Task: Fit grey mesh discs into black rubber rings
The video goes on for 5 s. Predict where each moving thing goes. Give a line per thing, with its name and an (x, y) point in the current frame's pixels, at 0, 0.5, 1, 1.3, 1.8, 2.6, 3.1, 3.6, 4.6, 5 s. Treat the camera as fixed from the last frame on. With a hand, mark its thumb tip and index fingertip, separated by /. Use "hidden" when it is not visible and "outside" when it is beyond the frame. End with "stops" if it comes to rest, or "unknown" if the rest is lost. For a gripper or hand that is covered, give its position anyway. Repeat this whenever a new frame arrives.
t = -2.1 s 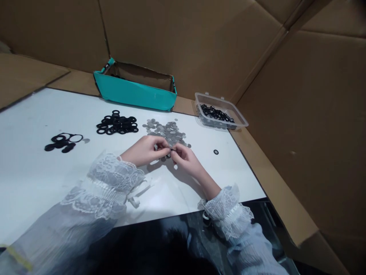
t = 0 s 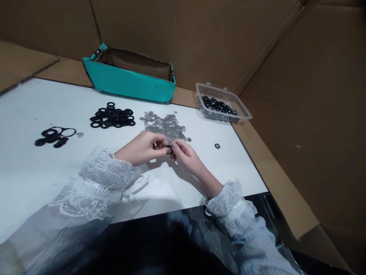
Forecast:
grey mesh disc: hidden hidden hidden hidden hidden (169, 146) (170, 148) (171, 149) (173, 152) (191, 146)
right hand: (169, 145)/(173, 154) (171, 146)/(172, 154) (169, 145)/(172, 153) (169, 145)/(174, 155) (171, 144)/(174, 156) (170, 146)/(173, 144) (169, 148)/(169, 143) (171, 148)/(171, 145) (172, 153)/(169, 148) (173, 151)/(170, 149)

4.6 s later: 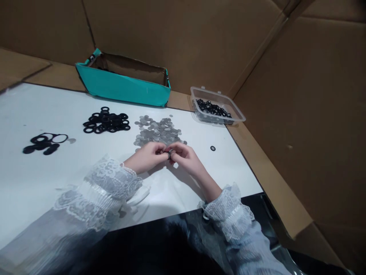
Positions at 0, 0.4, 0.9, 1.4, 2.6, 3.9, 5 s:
black rubber ring: (170, 155) (171, 155) (205, 143) (212, 150) stops
grey mesh disc: (170, 156) (188, 149) (205, 143) (212, 150) stops
left hand: (170, 156)/(167, 161) (170, 157)/(167, 160) (142, 131)/(142, 133) (108, 120)/(106, 119) (147, 134)/(150, 136) (167, 150)/(164, 152) (161, 145)/(159, 151)
right hand: (169, 156)/(166, 152) (170, 155)/(167, 153) (207, 144)/(205, 142) (215, 142)/(214, 142) (161, 147)/(166, 150) (166, 150)/(171, 157) (163, 147)/(165, 155)

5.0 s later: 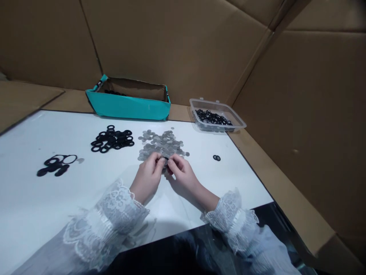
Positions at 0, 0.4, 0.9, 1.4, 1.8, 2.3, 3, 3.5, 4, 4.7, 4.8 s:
black rubber ring: (166, 160) (167, 161) (168, 163) (167, 168) (168, 167) (167, 168) (168, 171) (167, 164) stops
left hand: (165, 158)/(163, 165) (167, 161)/(165, 166) (170, 165)/(166, 171) (168, 168)/(164, 174) (169, 167)/(165, 172) (169, 167)/(166, 173) (169, 170)/(165, 177) (167, 163)/(164, 169) (168, 163)/(166, 166) (169, 163)/(168, 168) (168, 164)/(167, 170)
right hand: (167, 161)/(169, 168) (168, 163)/(170, 170) (169, 161)/(174, 172) (167, 164)/(170, 174) (169, 163)/(171, 173) (168, 165)/(173, 176) (168, 167)/(174, 178) (169, 166)/(171, 174) (168, 165)/(170, 162) (168, 163)/(170, 163) (169, 164)/(171, 165)

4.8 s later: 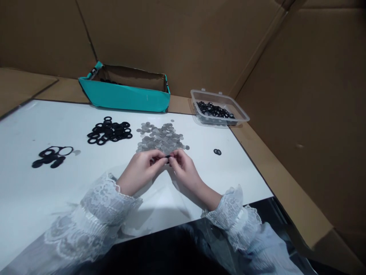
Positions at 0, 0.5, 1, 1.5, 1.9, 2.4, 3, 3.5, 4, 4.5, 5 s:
left hand: (167, 159)/(166, 164) (166, 158)/(166, 161) (170, 164)/(171, 156) (169, 159)/(165, 162) (167, 158)/(165, 162) (164, 156)/(163, 158) (168, 161)/(166, 164) (166, 160)/(165, 163) (167, 163)/(167, 166) (165, 160)/(165, 161) (164, 160)/(165, 158)

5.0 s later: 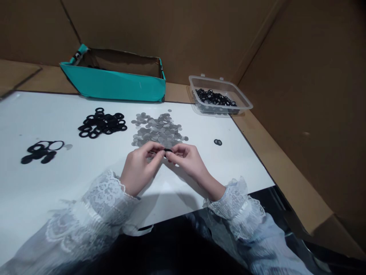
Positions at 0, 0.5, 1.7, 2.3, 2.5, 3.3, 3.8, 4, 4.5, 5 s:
black rubber ring: (168, 151) (166, 154) (161, 149) (163, 147) (162, 146) (166, 146) (166, 151) (167, 149) (168, 149) (166, 153)
right hand: (164, 153)/(170, 156) (163, 155)/(169, 159) (162, 152)/(163, 149) (166, 150)/(162, 147) (165, 151)/(162, 146) (167, 150)/(169, 150) (166, 154)/(168, 156) (165, 153)/(168, 153) (167, 151)/(168, 153) (165, 155)/(169, 158)

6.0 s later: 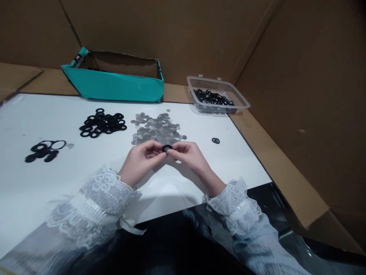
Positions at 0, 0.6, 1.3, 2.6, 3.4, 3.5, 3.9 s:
black rubber ring: (167, 148) (160, 145) (163, 151) (216, 147) stops
grey mesh disc: (167, 149) (165, 150) (163, 152) (216, 147) stops
left hand: (168, 152)/(165, 151) (164, 146)/(163, 149) (167, 151)/(166, 155) (96, 128)/(97, 126) (159, 138)/(155, 138) (158, 138)/(156, 138) (145, 137)/(146, 136)
right hand: (164, 152)/(167, 153) (163, 148)/(158, 145) (166, 154)/(161, 149) (220, 144)/(218, 142) (158, 142)/(163, 143) (160, 142)/(165, 144) (165, 141)/(169, 144)

